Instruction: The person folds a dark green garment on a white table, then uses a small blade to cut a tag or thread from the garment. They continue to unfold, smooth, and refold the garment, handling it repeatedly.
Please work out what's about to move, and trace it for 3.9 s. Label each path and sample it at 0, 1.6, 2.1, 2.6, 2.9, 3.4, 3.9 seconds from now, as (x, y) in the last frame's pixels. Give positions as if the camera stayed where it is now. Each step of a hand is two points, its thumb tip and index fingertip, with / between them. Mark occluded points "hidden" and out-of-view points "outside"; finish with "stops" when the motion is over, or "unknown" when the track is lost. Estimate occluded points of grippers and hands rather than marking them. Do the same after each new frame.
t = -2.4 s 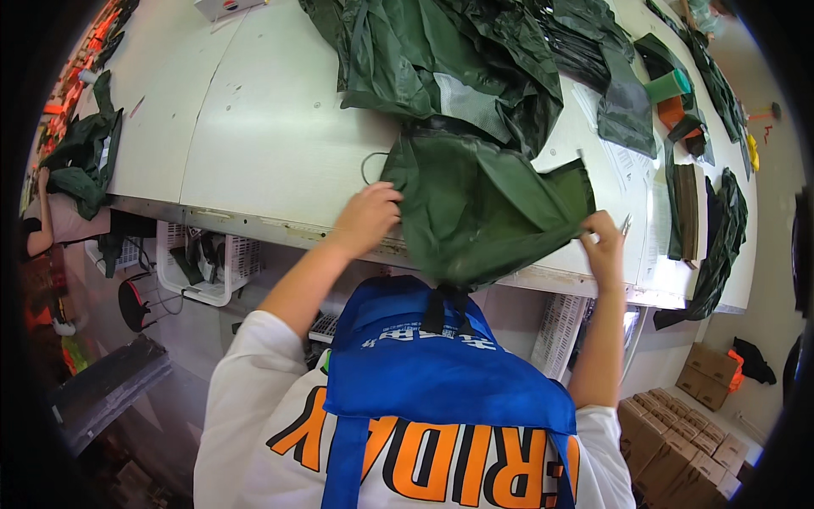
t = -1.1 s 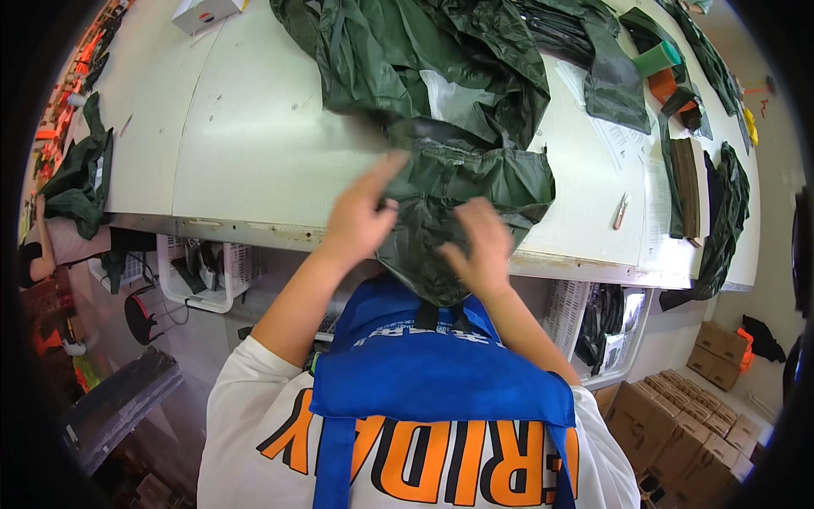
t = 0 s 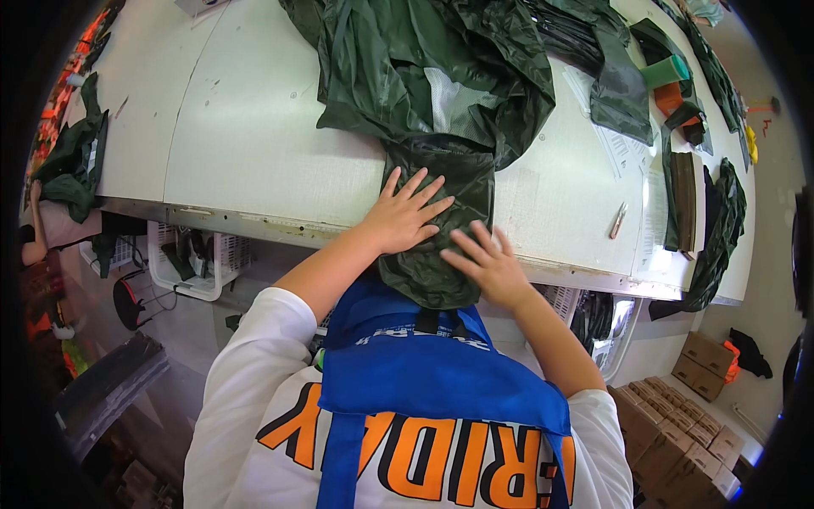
dark green rain jacket: (432, 89) (437, 76) (433, 69) (424, 27) (423, 21) (433, 41) (420, 57)
left hand: (434, 228)/(451, 201) (438, 237)/(438, 224) (432, 221)/(441, 203) (439, 206)/(439, 195) (431, 202)/(442, 189) (431, 170)/(439, 156) (402, 170)/(401, 167)
right hand: (478, 271)/(449, 255) (453, 239)/(453, 224) (447, 224)/(449, 208) (460, 194)/(473, 170) (460, 206)/(481, 183) (485, 177)/(492, 171) (483, 191)/(485, 186)

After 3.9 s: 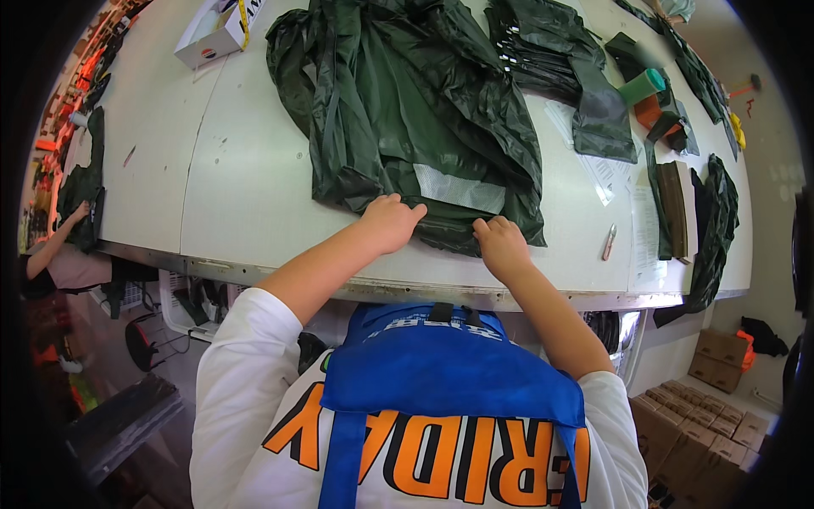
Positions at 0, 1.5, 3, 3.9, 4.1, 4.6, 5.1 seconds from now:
dark green rain jacket: (413, 115) (415, 129) (463, 132) (460, 142) (458, 144) stops
small metal thread snips: (608, 242) (608, 242) (615, 243) (571, 206) (598, 204) (553, 226) (544, 236)
left hand: (406, 223)/(405, 220) (484, 254)/(476, 252) (457, 180)/(454, 185) (467, 202)/(456, 206) (463, 200)/(452, 206) (456, 211)/(445, 214) (456, 210)/(444, 213)
right hand: (481, 234)/(482, 229) (495, 258)/(499, 251) (612, 251)/(616, 248) (535, 218)/(540, 216) (565, 206)/(563, 206) (554, 236)/(552, 211) (540, 246)/(548, 231)

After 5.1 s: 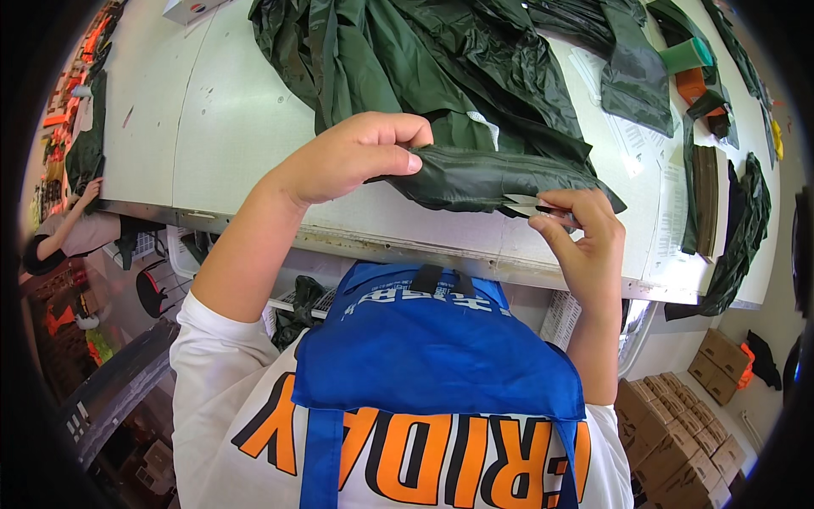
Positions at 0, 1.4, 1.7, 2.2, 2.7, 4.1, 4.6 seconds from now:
dark green rain jacket: (426, 89) (416, 82) (408, 72) (455, 98) (382, 82) (316, 115) (323, 100)
small metal thread snips: (539, 210) (548, 250) (522, 218) hidden hidden (314, 227) (300, 181)
left hand: (417, 167)/(404, 169) (373, 160)/(410, 113) (407, 184)/(457, 128) (335, 142)/(341, 101) (299, 108)/(286, 102) (294, 189)/(302, 174) (300, 199)/(301, 150)
right hand: (533, 221)/(547, 203) (527, 232)/(543, 216) (497, 208)/(496, 170) (599, 283)/(602, 283) (490, 176)/(477, 161) (367, 220)/(393, 174) (361, 174)/(364, 171)

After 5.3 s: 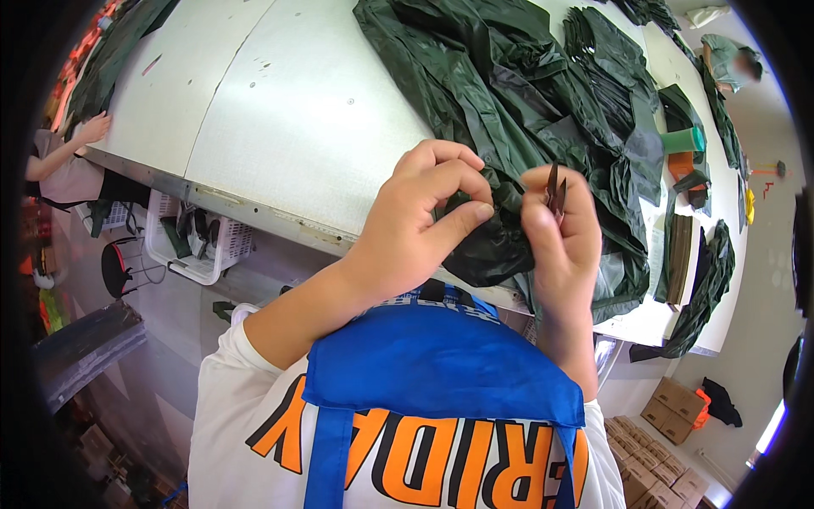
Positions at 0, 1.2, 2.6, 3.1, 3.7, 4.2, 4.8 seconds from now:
small metal thread snips: (556, 197) (556, 140) (511, 200) (549, 167) (565, 191) (573, 184) (525, 194)
left hand: (477, 211)/(478, 206) (383, 226)/(397, 184) (469, 186)/(444, 142) (434, 205)/(427, 177) (471, 208)/(457, 196) (443, 185)/(441, 181) (464, 222)/(465, 200)
right hand: (526, 207)/(530, 187) (539, 147)/(548, 140) (498, 218)/(527, 195) (555, 177)/(540, 163) (518, 198)/(533, 189) (544, 190)/(551, 177) (500, 207)/(495, 189)

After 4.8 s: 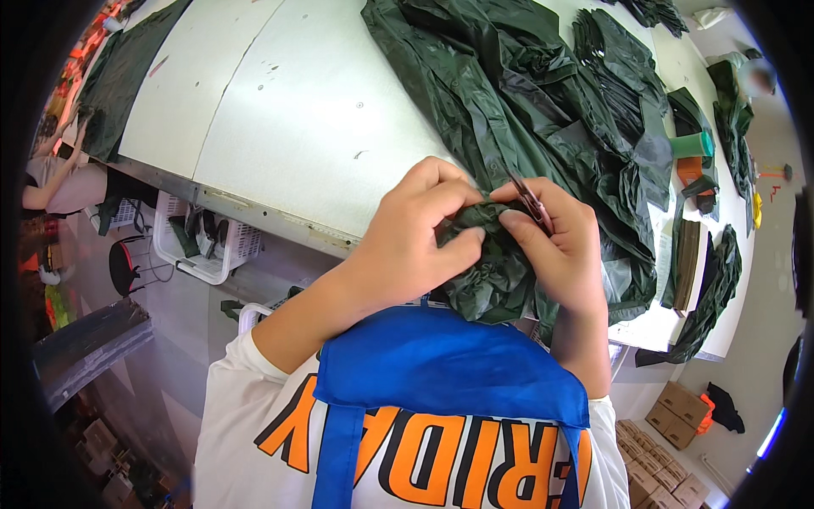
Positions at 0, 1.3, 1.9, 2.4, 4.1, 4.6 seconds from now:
dark green rain jacket: (515, 140) (520, 139) (516, 139) (525, 141) (525, 142) (538, 157)
small metal thread snips: (533, 206) (533, 240) (553, 208) (566, 186) (545, 217) (453, 265)
left hand: (471, 234)/(472, 212) (472, 226)/(491, 221) (470, 225)/(488, 222) (450, 226)/(464, 218) (481, 273)/(473, 185) (337, 191)/(327, 188)
right hand: (507, 218)/(503, 201) (519, 259)/(534, 218) (561, 244)/(562, 206) (549, 216)/(537, 194) (507, 227)/(513, 205) (444, 259)/(434, 241)

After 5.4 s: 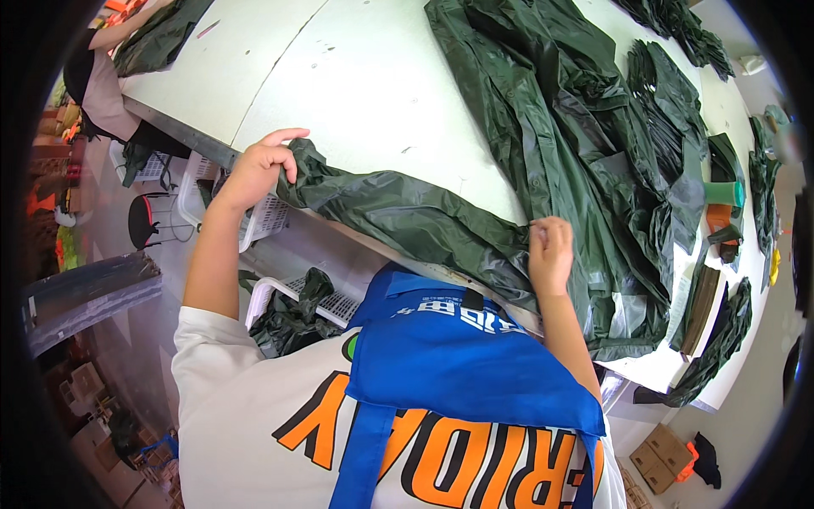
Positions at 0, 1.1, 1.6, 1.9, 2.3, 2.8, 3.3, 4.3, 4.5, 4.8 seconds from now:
dark green rain jacket: (560, 172) (558, 175) (562, 157) (568, 155) (560, 158) (553, 152) (504, 152) (472, 156) (475, 159) (460, 170)
small metal thread snips: hidden (477, 258) (551, 182) (621, 185) (636, 221) (652, 262) (619, 347) (575, 188) (608, 203) (623, 233)
left hand: (280, 173)/(287, 180) (290, 199)/(290, 191) (396, 168)/(382, 131) (489, 139)/(492, 131) (490, 201)/(489, 174) (460, 64)/(480, 63) (354, 71)/(354, 63) (473, 211)/(482, 174) (464, 204)/(477, 186) (459, 254)/(460, 255)
right hand: (533, 233)/(536, 224) (483, 261)/(477, 249) (540, 188)/(566, 171) (610, 187)/(609, 187) (627, 221)/(622, 222) (651, 289)/(631, 280) (599, 376)/(596, 355) (583, 200)/(574, 177) (603, 211)/(596, 189) (601, 234)/(604, 222)

